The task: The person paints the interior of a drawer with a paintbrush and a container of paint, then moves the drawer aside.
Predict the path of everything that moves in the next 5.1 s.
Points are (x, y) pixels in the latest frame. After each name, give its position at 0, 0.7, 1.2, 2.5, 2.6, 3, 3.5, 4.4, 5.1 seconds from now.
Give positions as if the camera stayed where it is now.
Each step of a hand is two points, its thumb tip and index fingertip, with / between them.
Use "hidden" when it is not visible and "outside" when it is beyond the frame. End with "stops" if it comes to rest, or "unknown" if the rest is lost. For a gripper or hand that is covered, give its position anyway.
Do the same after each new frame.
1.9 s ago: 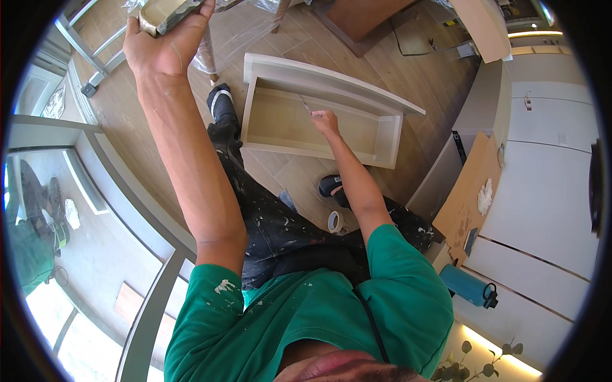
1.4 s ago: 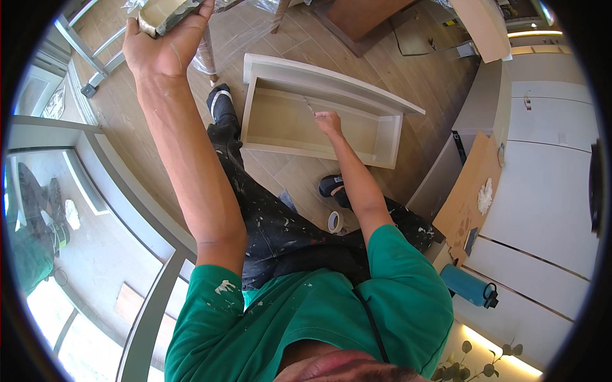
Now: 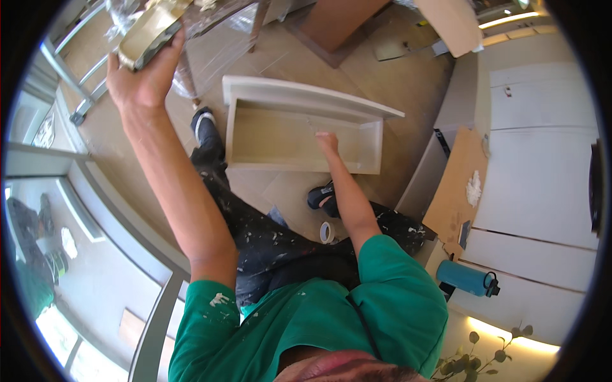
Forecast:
small square paint container: (149, 34) (180, 33) (201, 33) (243, 34) (241, 34) (221, 32) (210, 31) (226, 24) (286, 38)
thin red-handled paintbrush: (317, 132) (352, 164) (361, 173) (370, 197) (374, 195) (464, 175) (550, 144) (421, 219) (414, 223)
left hand: (118, 47)/(140, 11) (148, 35)/(174, 13) (169, 30)/(198, 13) (207, 31)/(242, 16) (204, 32)/(240, 18) (191, 26)/(220, 13) (188, 24)/(215, 11) (219, 10)/(242, 8) (262, 28)/(295, 35)
right hand: (315, 136)/(315, 135) (359, 170)/(352, 166) (368, 183)/(361, 177) (371, 203)/(368, 196) (373, 202)/(371, 193) (456, 176)/(461, 167) (544, 141)/(543, 137) (397, 239)/(407, 230) (391, 247)/(403, 238)

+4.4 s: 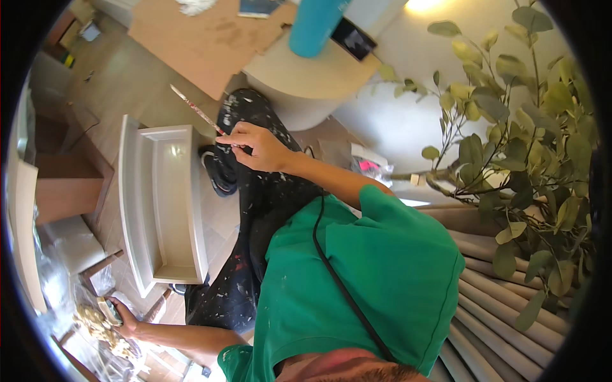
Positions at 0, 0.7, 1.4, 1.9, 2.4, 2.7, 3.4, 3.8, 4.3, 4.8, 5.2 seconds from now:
small square paint container: (110, 311) (101, 291) (116, 265) (117, 250) (115, 255) (115, 253) (113, 255) (113, 257) (110, 261) (112, 260) (115, 258)
thin red-handled paintbrush: (206, 117) (213, 126) (114, 221) (77, 222) (100, 238) (99, 234) (101, 229) (104, 224) (104, 222) (91, 231) (94, 219)
left hand: (106, 321)/(97, 306) (105, 312)/(96, 286) (111, 288)/(103, 263) (106, 270)/(103, 243) (104, 278)/(103, 246) (105, 275)/(103, 243) (105, 278)/(101, 248) (106, 279)/(101, 250) (102, 283)/(95, 255) (101, 279)/(97, 251) (102, 277)/(101, 249)
right hand: (235, 151)/(220, 141) (245, 158)/(228, 151) (127, 234)/(114, 220) (74, 191)/(73, 207) (100, 215)/(96, 228) (98, 215)/(94, 227) (103, 227)/(98, 227) (106, 223)/(101, 222) (105, 218)/(97, 217) (95, 250)/(92, 244) (99, 241)/(98, 239)

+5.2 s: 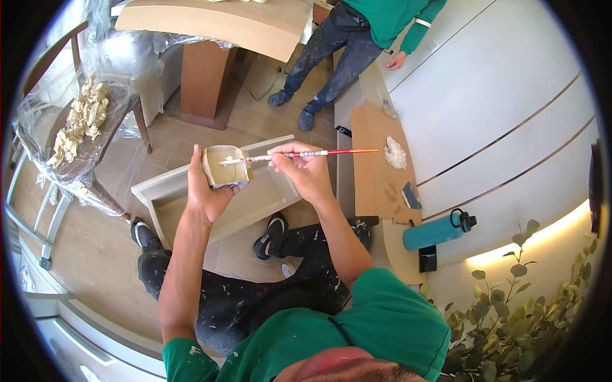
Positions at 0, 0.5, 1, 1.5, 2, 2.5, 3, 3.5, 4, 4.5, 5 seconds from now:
small square paint container: (226, 166) (226, 164) (224, 163) (220, 163) (220, 163) (224, 167) (236, 171) (219, 162) (135, 143) (99, 158) (91, 172)
thin red-handled paintbrush: (300, 154) (307, 151) (300, 145) (320, 146) (426, 141) (371, 132) (312, 147) (325, 148) (327, 186) (293, 195) (232, 189)
left hand: (198, 147)/(229, 148) (196, 146)/(228, 146) (195, 145)/(229, 144) (192, 144)/(225, 144) (192, 144)/(224, 144) (198, 147)/(230, 148) (210, 148)/(246, 152) (188, 142)/(224, 141) (110, 141)/(133, 127) (76, 164)/(93, 141) (70, 185)/(84, 159)
right hand: (274, 157)/(270, 154) (283, 152)/(279, 149) (296, 144)/(291, 141) (306, 146)/(301, 143) (421, 121)/(418, 116) (390, 130)/(377, 127) (314, 137)/(303, 144) (330, 140)/(319, 146) (336, 180)/(324, 182) (286, 187)/(277, 184) (223, 185)/(214, 181)

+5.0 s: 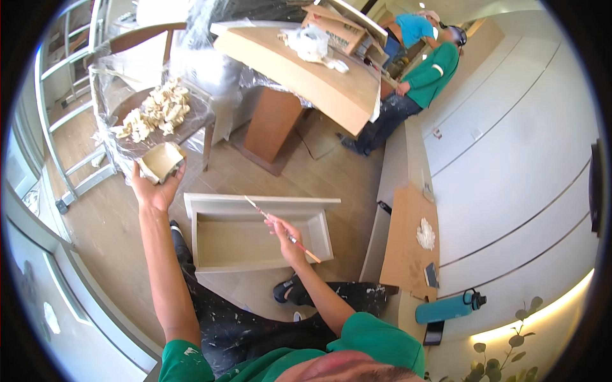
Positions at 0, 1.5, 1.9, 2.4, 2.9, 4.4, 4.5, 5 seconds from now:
small square paint container: (161, 161) (182, 157) (183, 158) (189, 152) (182, 151) (176, 164) stops
thin red-handled paintbrush: (282, 229) (301, 271) (303, 268) (302, 274) (301, 259) (225, 233) stops
left hand: (136, 161)/(158, 146) (155, 157)/(179, 144) (162, 153)/(185, 143) (167, 148)/(189, 137) (159, 148)/(180, 135) (147, 148)/(169, 130) stops
right hand: (277, 223)/(268, 217) (299, 268)/(296, 261) (300, 268)/(302, 260) (298, 268)/(299, 263) (301, 266)/(302, 261) (232, 236)/(226, 233) stops

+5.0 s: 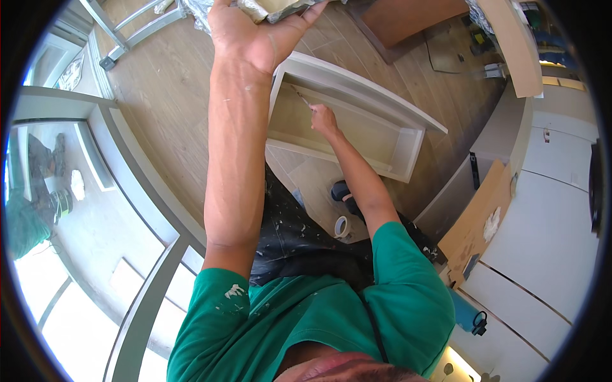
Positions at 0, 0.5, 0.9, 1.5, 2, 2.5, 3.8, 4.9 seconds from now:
small square paint container: (277, 9) (279, 7) (280, 6) outside outside outside outside outside
thin red-handled paintbrush: (308, 104) (310, 104) (311, 103) (313, 105) (316, 105) (319, 106) (314, 106) (328, 113)
right hand: (315, 111)/(309, 105) (317, 110)/(310, 105) (318, 112)/(312, 106) (320, 113)/(314, 108) (323, 115)/(317, 108) (326, 116)/(321, 108) (321, 113)/(314, 108) (332, 120)/(326, 112)

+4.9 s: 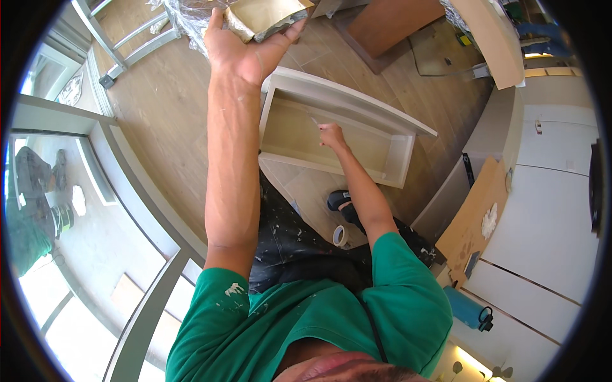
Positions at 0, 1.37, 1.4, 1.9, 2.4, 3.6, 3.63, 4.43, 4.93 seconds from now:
small square paint container: (267, 17) (264, 21) (264, 20) (259, 19) (269, 17) (407, 114) (408, 113) (404, 97) (397, 90)
thin red-handled paintbrush: (318, 125) (309, 120) (309, 119) (315, 123) (332, 143) (493, 185) (491, 183) (490, 165) (496, 166)
left hand: (224, 3)/outside (224, 3)/outside (224, 3)/outside (218, 13)/outside (217, 17)/outside (394, 79)/(420, 101) (394, 78)/(420, 100) (391, 61)/(414, 79) (381, 54)/(408, 73)
right hand: (322, 132)/(316, 125) (314, 128)/(310, 124) (315, 128)/(310, 124) (320, 131)/(315, 124) (335, 152)/(331, 141) (506, 205)/(500, 183) (503, 195)/(496, 176) (506, 179)/(495, 164) (512, 179)/(500, 166)

